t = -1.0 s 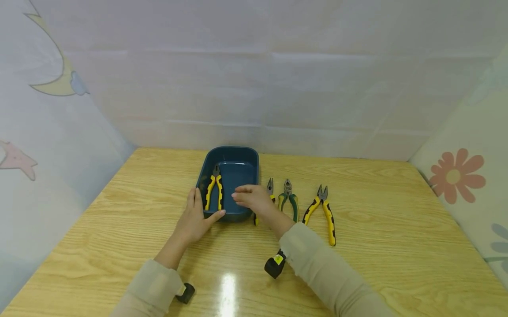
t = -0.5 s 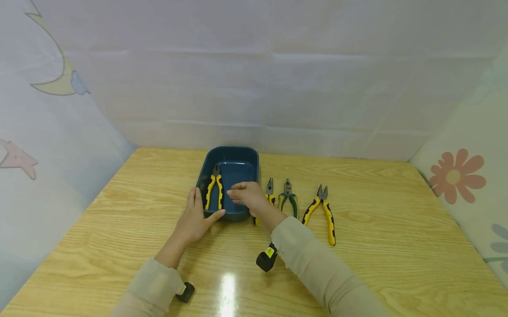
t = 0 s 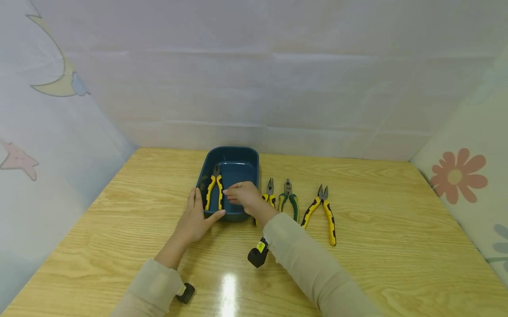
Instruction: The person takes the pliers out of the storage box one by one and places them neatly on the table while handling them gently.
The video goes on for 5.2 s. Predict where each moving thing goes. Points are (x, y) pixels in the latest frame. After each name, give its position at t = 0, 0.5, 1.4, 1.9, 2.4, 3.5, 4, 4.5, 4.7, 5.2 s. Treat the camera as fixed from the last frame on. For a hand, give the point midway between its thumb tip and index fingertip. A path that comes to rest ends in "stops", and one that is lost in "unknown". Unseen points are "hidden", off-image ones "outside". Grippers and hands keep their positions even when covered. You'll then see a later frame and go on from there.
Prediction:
right hand: (229, 191) (228, 191) (224, 194) (225, 196) (221, 199) stops

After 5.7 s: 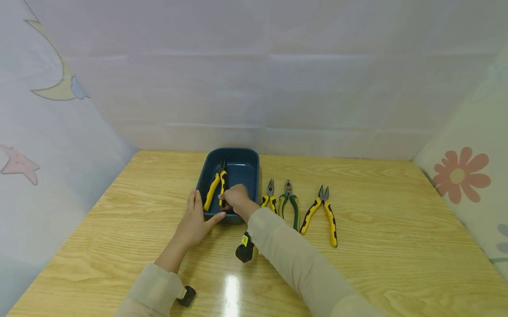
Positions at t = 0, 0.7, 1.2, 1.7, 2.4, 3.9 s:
yellow and black combination pliers: (218, 181) (221, 175) (223, 173) (228, 172) (237, 176) (261, 185)
right hand: (225, 198) (227, 194) (230, 191) (237, 190) (245, 199) (269, 211)

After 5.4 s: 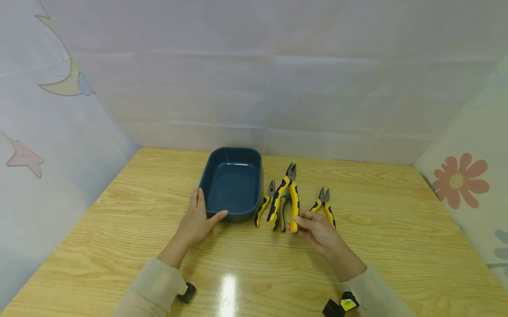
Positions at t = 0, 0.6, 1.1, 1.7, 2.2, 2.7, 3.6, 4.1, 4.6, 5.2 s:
yellow and black combination pliers: (287, 191) (299, 195) (312, 202) (330, 206) (341, 210) (353, 215) (360, 219) stops
right hand: (296, 217) (310, 221) (322, 227) (341, 230) (350, 234) (363, 240) (369, 243) (368, 244) (372, 245) (377, 250)

